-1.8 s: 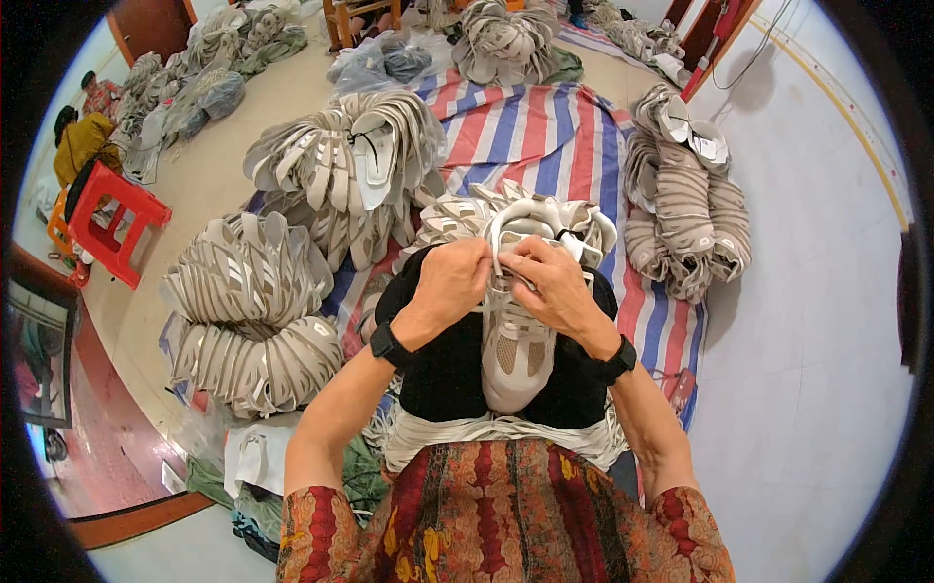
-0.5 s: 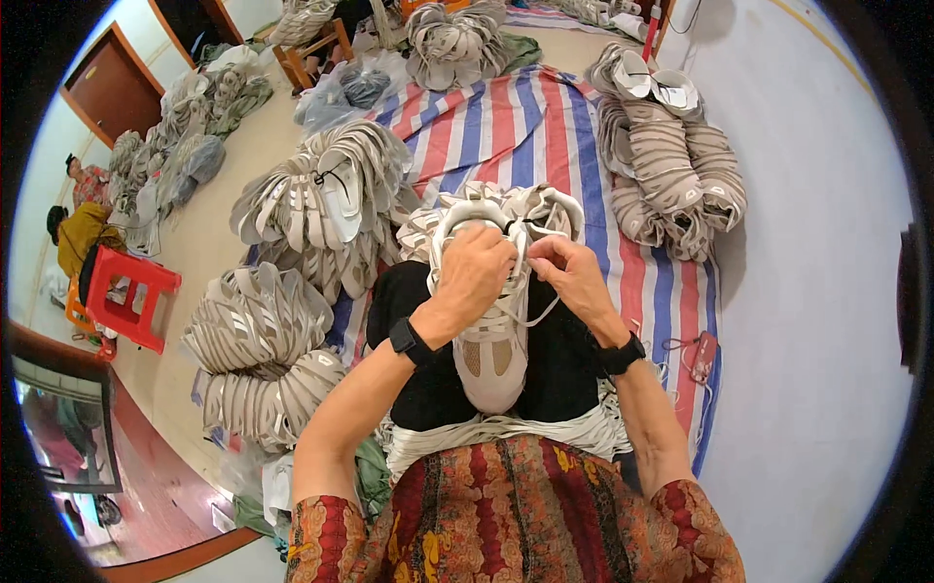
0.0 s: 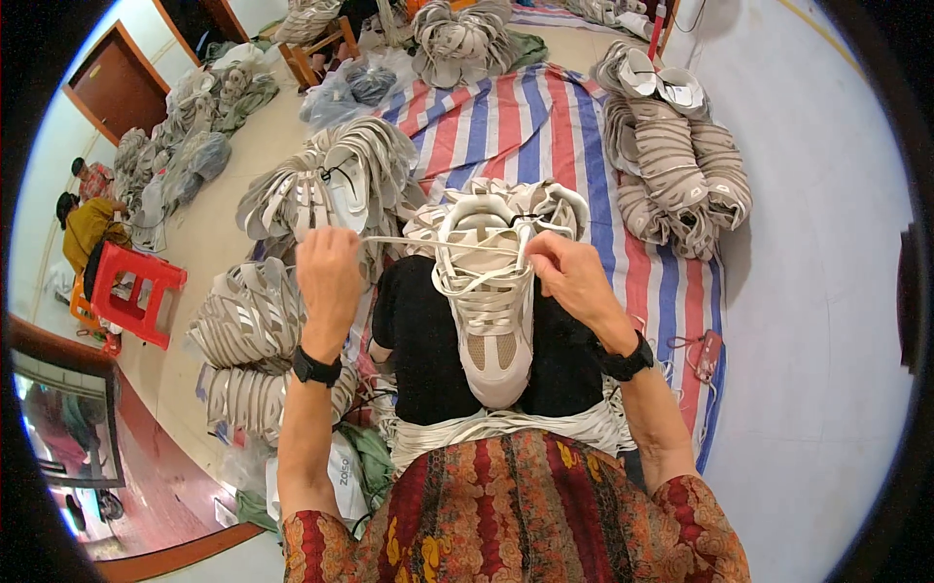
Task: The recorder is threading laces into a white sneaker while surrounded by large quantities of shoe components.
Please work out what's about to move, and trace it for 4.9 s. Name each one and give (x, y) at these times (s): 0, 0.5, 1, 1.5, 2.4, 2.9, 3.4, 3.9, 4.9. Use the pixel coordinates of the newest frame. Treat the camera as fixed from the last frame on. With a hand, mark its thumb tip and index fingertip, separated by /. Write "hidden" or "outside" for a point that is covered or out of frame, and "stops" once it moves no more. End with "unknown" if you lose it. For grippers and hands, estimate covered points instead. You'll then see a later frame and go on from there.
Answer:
beige and white sneaker upper: (489, 303) (486, 301) (489, 306) (494, 293) (600, 207) (601, 208) (590, 192) (601, 201) (594, 194)
beige and white sneaker upper: hidden hidden hidden hidden (484, 300) (490, 320) (489, 310) (485, 311) (492, 301)
flat white shoelace: (482, 273) (488, 274) (504, 283) (496, 265) hidden hidden hidden hidden hidden
left hand: (356, 247)/(353, 240) (442, 287)/(451, 276) (474, 313)/(462, 299) (467, 202)/(468, 212) (462, 211)/(454, 192) (469, 258)/(477, 245) (472, 238)/(472, 236) (464, 234)/(460, 234) (486, 373)/(496, 361)
right hand: (535, 260)/(530, 254) (526, 272)/(524, 261) (537, 303)/(544, 295) (532, 392)/(516, 375) (610, 259)/(630, 218) (546, 235)/(559, 181) (539, 223)/(547, 183) (578, 226)/(577, 205) (533, 399)/(536, 402)

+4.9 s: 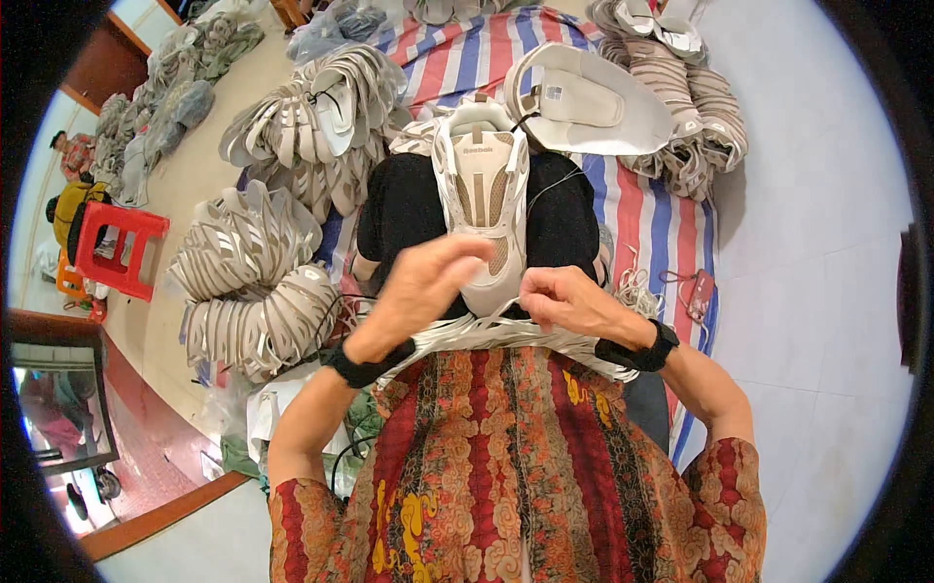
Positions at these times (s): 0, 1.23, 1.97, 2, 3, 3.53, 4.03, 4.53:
flat white shoelace: (504, 308) (504, 258) (489, 239) (489, 238) (486, 231) (473, 227) (481, 230) (527, 229)
left hand: (474, 261)/(485, 251) (502, 256)/(501, 265) (471, 227)/(463, 235) (473, 228)/(464, 236) (480, 235)/(470, 238) (346, 229)/(339, 233) (369, 207)/(364, 195) (328, 232)/(321, 246)
right hand: (525, 299)/(528, 305) (512, 255)/(501, 254) (511, 234)/(514, 233) (511, 235)/(514, 234) (496, 225)/(499, 224) (519, 234)/(525, 237) (533, 237)/(538, 248) (775, 282)/(774, 297)

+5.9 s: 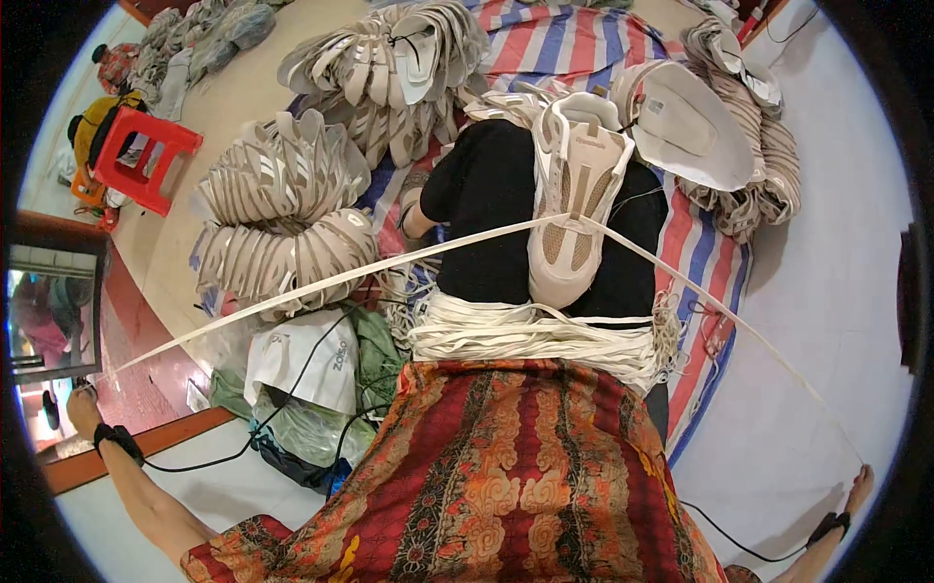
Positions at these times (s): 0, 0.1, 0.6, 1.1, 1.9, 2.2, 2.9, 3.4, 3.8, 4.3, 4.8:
flat white shoelace: (562, 219) (575, 220) (567, 221) (576, 221) (591, 227) (593, 235) (594, 229) (596, 242) (573, 224) (563, 229) (560, 228)
left hand: (83, 382)/(82, 384) (74, 356)/(73, 356) (182, 209)/(190, 200) (543, 166)/(548, 167) (594, 216)/(585, 213) (594, 226)/(588, 220) (598, 206)/(600, 202) (581, 228)/(585, 215) (559, 123)/(559, 122) (548, 232)/(548, 238) (548, 217)/(541, 215)
right hand: (860, 475)/(865, 468) (849, 481)/(852, 478) (822, 410)/(828, 389) (615, 236)/(609, 237) (585, 233)/(587, 239) (585, 238)/(587, 251) (594, 235)/(604, 217) (594, 234)/(606, 218) (596, 233)/(608, 220) (585, 218)/(571, 206) (580, 224)/(565, 214)

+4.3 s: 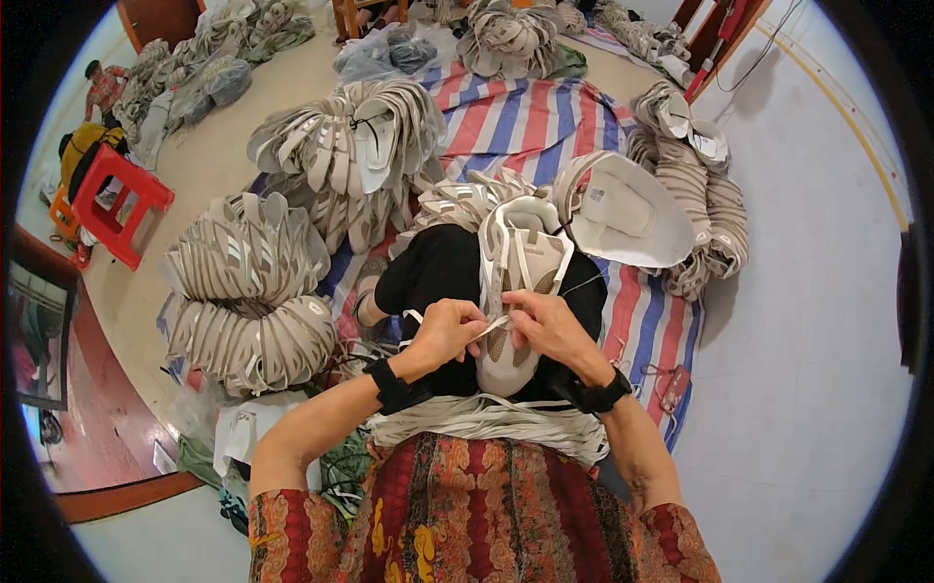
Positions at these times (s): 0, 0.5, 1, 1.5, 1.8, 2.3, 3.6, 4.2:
flat white shoelace: (498, 321) (495, 320) (506, 319) (499, 325) (496, 325) (485, 324) (514, 309) (517, 227)
left hand: (485, 324)/(485, 329) (483, 311)/(478, 309) (499, 308)/(497, 322) (499, 317)/(513, 289) (495, 317)/(501, 296) (488, 317)/(487, 297) (505, 195)/(517, 203) (520, 187)/(535, 192)
right hand: (517, 310)/(504, 299) (513, 317)/(499, 307) (523, 325)/(503, 314) (515, 316)/(520, 311) (517, 308)/(519, 305) (504, 313)/(502, 307) (564, 196)/(557, 204) (524, 204)/(517, 213)

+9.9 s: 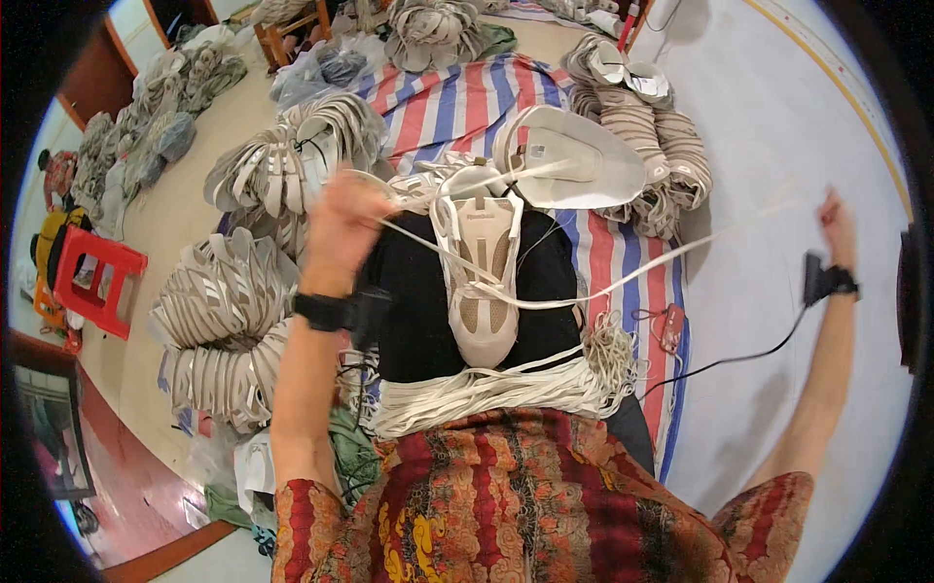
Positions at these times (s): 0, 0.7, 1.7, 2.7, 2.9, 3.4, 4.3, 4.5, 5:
flat white shoelace: (492, 293) (453, 290) (461, 289) (452, 293) (452, 294) (452, 292) (459, 291) (468, 296) (468, 303)
left hand: (334, 166)/(343, 201) (420, 269)/(415, 265) (259, 348)/(262, 352) (114, 490)/(113, 488) (113, 457)/(110, 452) (244, 269)/(236, 258) (445, 246)/(453, 251) (470, 268)/(471, 273) (473, 277)/(470, 282)
right hand: (830, 187)/(822, 184) (489, 306)/(490, 294) (628, 261)/(636, 271) unknown

